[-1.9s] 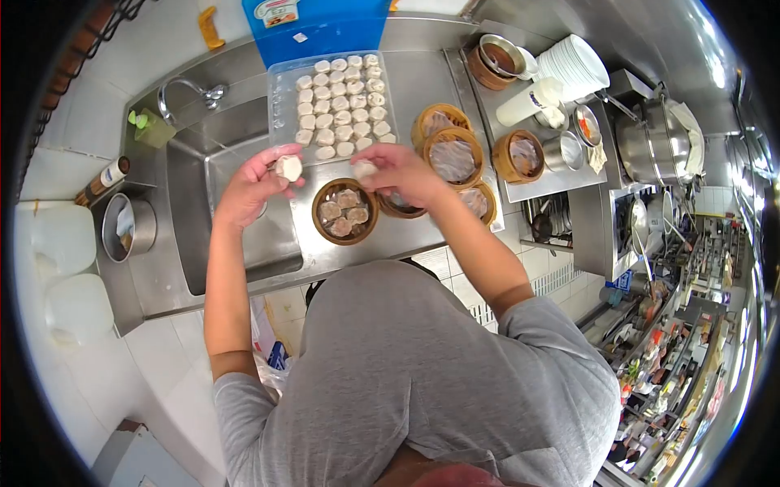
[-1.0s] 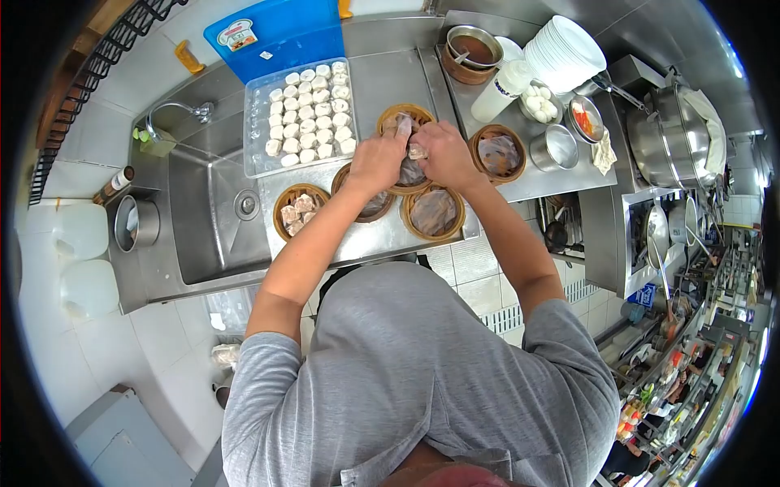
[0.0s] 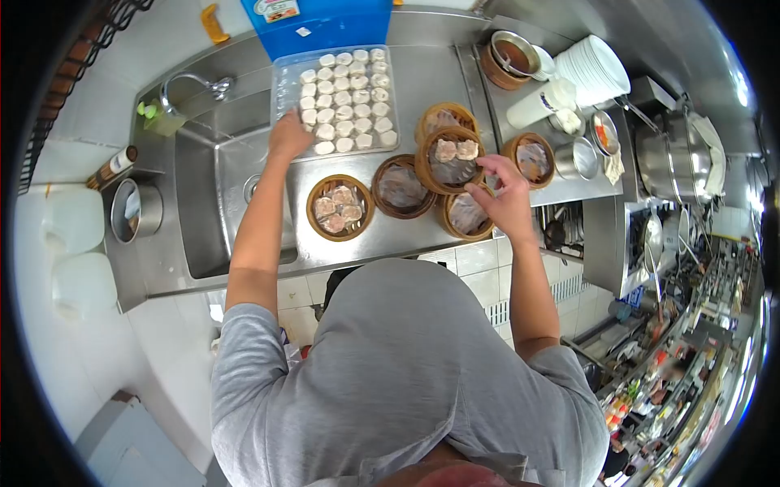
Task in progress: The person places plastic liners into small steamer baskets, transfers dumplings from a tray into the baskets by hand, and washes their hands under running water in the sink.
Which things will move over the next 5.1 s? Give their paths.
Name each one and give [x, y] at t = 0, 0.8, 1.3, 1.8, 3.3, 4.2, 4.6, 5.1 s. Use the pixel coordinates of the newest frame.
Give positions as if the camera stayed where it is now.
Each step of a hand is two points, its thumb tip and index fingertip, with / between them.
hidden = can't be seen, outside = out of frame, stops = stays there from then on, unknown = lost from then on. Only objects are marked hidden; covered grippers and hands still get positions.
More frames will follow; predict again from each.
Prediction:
dumpling: hidden [455, 197] [466, 169] stops
dumpling: hidden hidden hidden hidden [316, 137] [410, 197] [471, 177] [444, 171]
left hand: [308, 133]/[293, 112] [442, 202]/[437, 158] [322, 129]/[294, 104] [332, 153]/[308, 125] [316, 135]/[306, 112] [408, 187]/[412, 152] [429, 163]/[405, 120] [432, 153]/[419, 134]
right hand: [472, 188]/[481, 162] [447, 211]/[460, 189] [454, 177]/[477, 170] [479, 202]/[497, 190] [429, 216]/[437, 188] [430, 217]/[417, 190] [479, 192]/[475, 172] [461, 176]/[447, 170]

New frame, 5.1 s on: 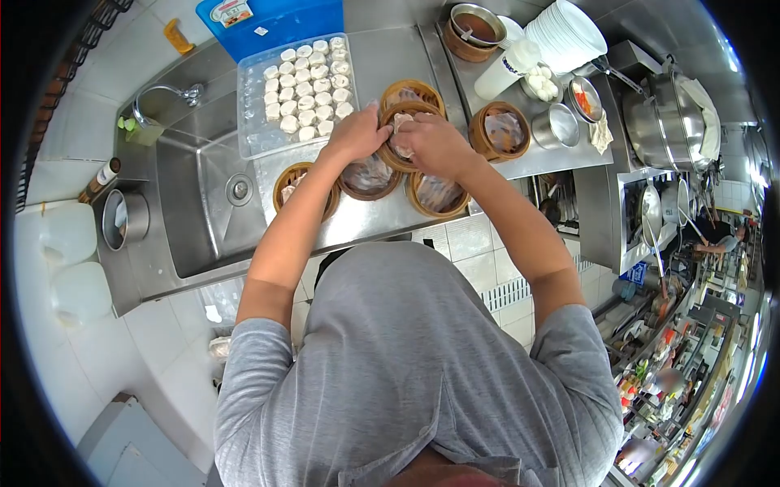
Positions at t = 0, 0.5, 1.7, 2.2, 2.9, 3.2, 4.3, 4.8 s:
bamboo steamer basket: [411, 135] [403, 130] [297, 194] stops
dumpling: [402, 146] [290, 210] stops
dumpling: hidden hidden hidden hidden [234, 108] [290, 127] hidden [358, 156]
dumpling: hidden hidden hidden hidden [304, 94] [375, 125] [377, 165] [376, 163]
left hand: [388, 129]/[375, 113] [372, 124]/[365, 119] [258, 182]/[250, 169] [274, 114]/[261, 97] [240, 114]/[245, 89] [296, 144]/[307, 104] [367, 159]/[368, 146] [292, 115]/[300, 99]
right hand: [417, 149]/[402, 143] [450, 146]/[454, 124] [318, 135]/[321, 123] [289, 129]/[295, 119] [303, 107]/[310, 88] [373, 134]/[373, 115] [383, 174]/[381, 154] [408, 175]/[415, 153]

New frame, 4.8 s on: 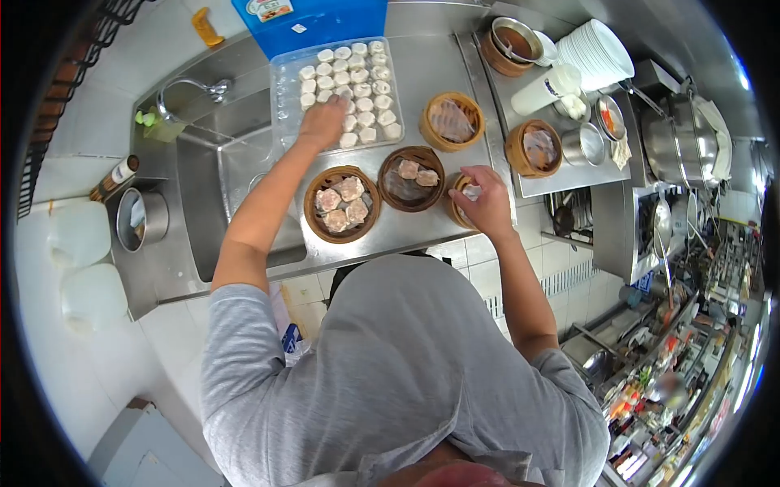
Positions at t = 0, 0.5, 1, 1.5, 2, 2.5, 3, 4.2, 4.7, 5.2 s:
dumpling: [427, 178] [427, 178] [427, 179] [427, 179] [427, 180] [443, 174] [422, 176] [438, 182] stops
dumpling: hidden hidden [385, 167] [397, 189] hidden hidden hidden [409, 188] stops
dumpling: hidden hidden hidden hidden hidden hidden hidden [336, 114] [463, 185] [434, 193]
left hand: [333, 120]/[341, 104] [325, 118]/[324, 95] [381, 165]/[380, 108] [382, 165]/[381, 112] [411, 169]/[428, 141] [409, 170]/[420, 138] [413, 167]/[421, 136] [335, 114]/[324, 91] [435, 218]/[431, 191] [435, 234]/[424, 219]
right hand: [457, 192]/[465, 171] [442, 190]/[450, 168] [391, 179]/[385, 153] [409, 190]/[401, 175] [432, 187]/[429, 178] [440, 180]/[444, 164] [423, 183]/[424, 172] [441, 192]/[452, 162] [459, 198]/[466, 170] [440, 202]/[436, 185]

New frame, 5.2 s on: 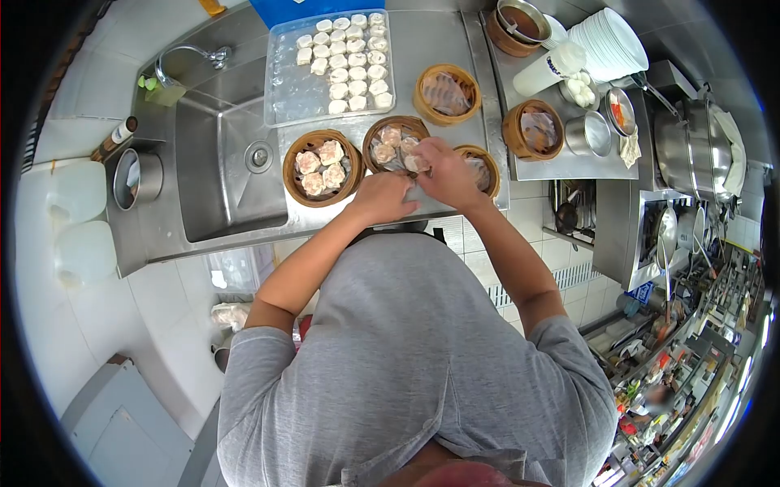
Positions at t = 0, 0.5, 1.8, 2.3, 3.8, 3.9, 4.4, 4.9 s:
bamboo steamer basket: [322, 168] [322, 168] [322, 168] [322, 168] [443, 34] stops
dark bamboo steamer basket: [396, 147] [396, 147] [403, 138] [310, 167] [450, 15] stops
bamboo steamer basket: [447, 94] [447, 94] [447, 94] [447, 94] [447, 94] [447, 94] [448, 97] [407, 136]
bamboo steamer basket: [473, 173] [473, 173] [473, 173] [473, 173] [473, 173] [473, 173] [473, 173] [394, 204]
brown bamboo steamer basket: [534, 129] [534, 129] [534, 129] [534, 129] [534, 129] [534, 129] [532, 131] [471, 143]
left hand: [415, 206]/[406, 190] [409, 209]/[407, 190] [278, 163]/[291, 156] [264, 165]/[286, 154] outside/[434, 11] outside/[426, 15] [465, 153]/[471, 113] [394, 172]/[408, 148]
right hand: [422, 172]/[418, 153] [407, 169]/[401, 156] [437, 125]/[448, 128] [332, 141]/[345, 140] [493, 22]/[469, 27] [495, 27]/[473, 33] [536, 164]/[538, 150] [479, 178]/[477, 167]

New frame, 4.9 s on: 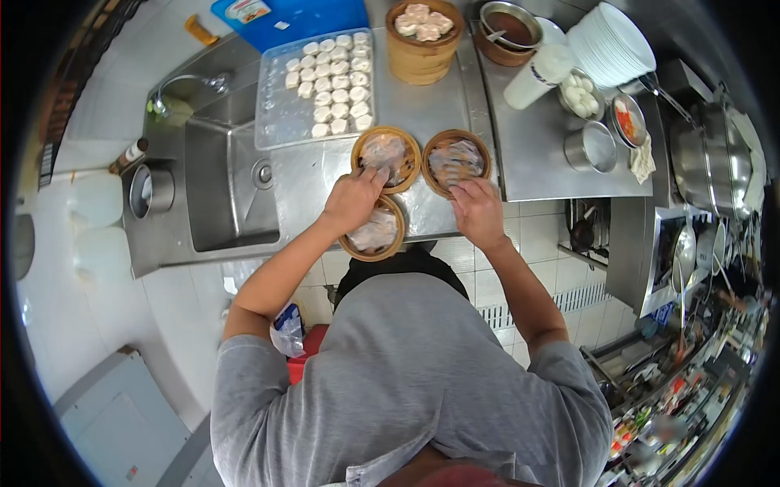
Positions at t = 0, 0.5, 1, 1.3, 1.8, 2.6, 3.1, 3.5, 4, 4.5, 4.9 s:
clear plastic dumpling tray: [316, 89] [316, 89] [320, 87] [313, 91] [306, 122] stops
blue plastic lid: [296, 19] [296, 19] [296, 19] [296, 19] [296, 19] [296, 19] [315, 81] [302, 53] [248, 21] [253, 56] [253, 56]
bamboo steamer basket: [385, 158] [370, 177] stops
bamboo steamer basket: [372, 228] [326, 226] stops
brown bamboo steamer basket: [456, 163] [441, 153] stops
dumpling: hidden hidden hidden hidden hidden [256, 118] [281, 125] [270, 96] [228, 114] [242, 132] [293, 154]
dumpling: hidden hidden hidden hidden hidden [276, 144] [362, 160] [361, 76] [282, 5] [314, 73] [381, 173]
left hand: [370, 196]/[383, 171] [310, 173]/[309, 146] [289, 83]/[289, 52] [295, 84]/[297, 68] [272, 148]/[266, 129] [255, 132]/[256, 115] [275, 137]/[291, 115] [266, 106]/[281, 79] [227, 119]/[234, 103] [240, 142]/[249, 121] [292, 173]/[305, 136]
right hand: [456, 201]/[454, 190] [401, 170]/[406, 151] [305, 158]/[314, 144] [282, 157]/[282, 146] [306, 158]/[308, 149] [277, 154]/[279, 140] [366, 145]/[355, 145] [361, 52]/[353, 61] outside [311, 60]/[314, 69] [379, 181]/[383, 163]

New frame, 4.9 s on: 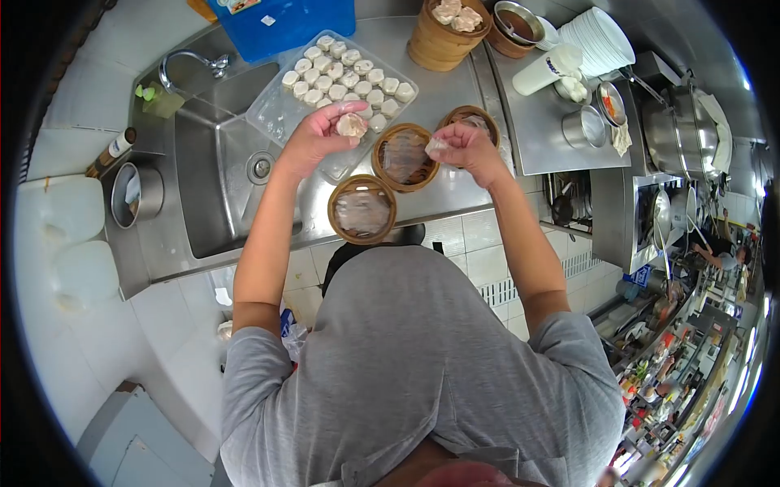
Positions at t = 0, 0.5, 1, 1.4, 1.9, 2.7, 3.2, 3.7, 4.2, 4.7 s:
dumpling: [351, 125] [398, 142] stops
dumpling: [436, 147] [432, 153] [422, 152] stops
dumpling: hidden hidden hidden hidden hidden hidden hidden hidden [369, 145] [410, 171]
left hand: [354, 144]/[365, 107] [397, 150]/[404, 128] [404, 146]/[413, 129] [353, 122]/[346, 92] [328, 119]/[328, 100] [344, 152]/[327, 123] [300, 112]/[277, 86] [298, 100]/[300, 86] [362, 150]/[363, 113] [376, 173]/[378, 133]
right hand: [434, 155]/[433, 139] [434, 163]/[436, 142] [429, 159]/[426, 148] [429, 172]/[435, 145] [433, 178]/[440, 153] [407, 169]/[391, 155] [395, 160]/[389, 148] [442, 183]/[445, 159] [405, 178]/[407, 146] [408, 179]/[414, 165]

